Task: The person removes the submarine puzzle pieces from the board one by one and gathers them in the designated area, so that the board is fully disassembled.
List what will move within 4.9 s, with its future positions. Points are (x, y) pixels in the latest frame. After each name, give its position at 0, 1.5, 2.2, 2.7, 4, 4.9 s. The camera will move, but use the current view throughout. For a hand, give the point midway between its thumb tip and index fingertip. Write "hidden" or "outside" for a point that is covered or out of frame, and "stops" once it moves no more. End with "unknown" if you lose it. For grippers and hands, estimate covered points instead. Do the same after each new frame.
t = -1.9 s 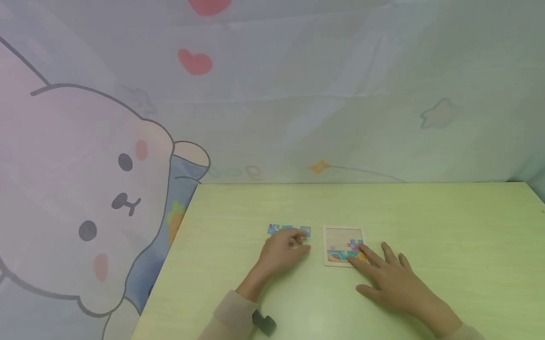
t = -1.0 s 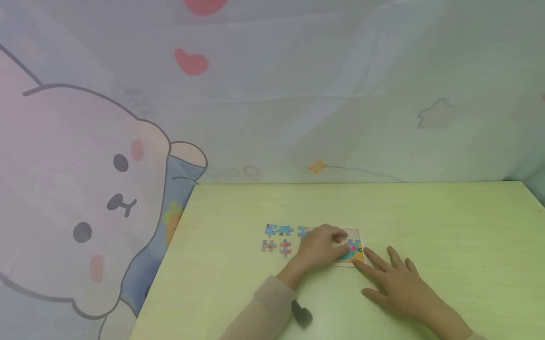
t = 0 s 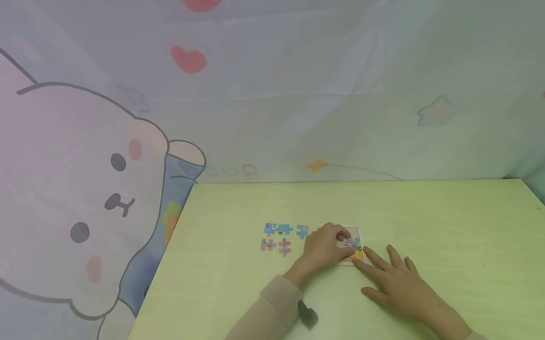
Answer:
blue and pink puzzle piece: (353, 244) (330, 241) (303, 246) (303, 248) hidden hidden
left hand: (346, 239) (323, 234) (297, 239) (295, 239) (321, 246) (327, 245)

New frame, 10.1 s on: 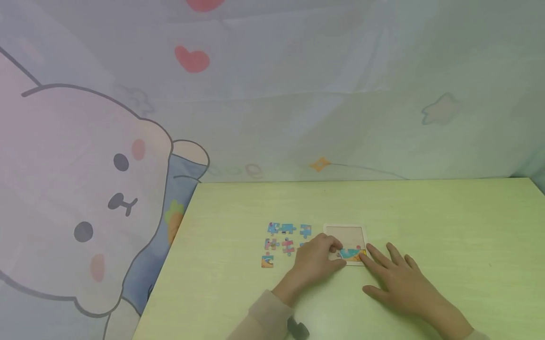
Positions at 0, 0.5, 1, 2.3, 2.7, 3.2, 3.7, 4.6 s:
turquoise edge puzzle piece: (347, 253) (347, 253) (344, 253) (289, 261) (287, 262) stops
left hand: (337, 250) (337, 248) (332, 246) (282, 253) (278, 255) (276, 255) (278, 254) (328, 246)

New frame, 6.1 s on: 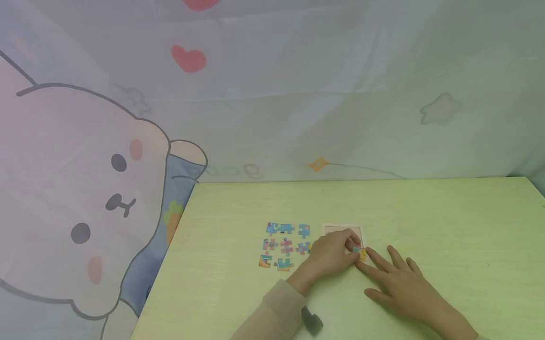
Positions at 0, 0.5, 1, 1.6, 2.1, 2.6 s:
yellow and blue corner puzzle piece: (360, 253) (355, 251) (336, 253) (307, 261) (305, 265) (306, 266)
left hand: (351, 245) (346, 241) (328, 241) (302, 250) (299, 253) (298, 253)

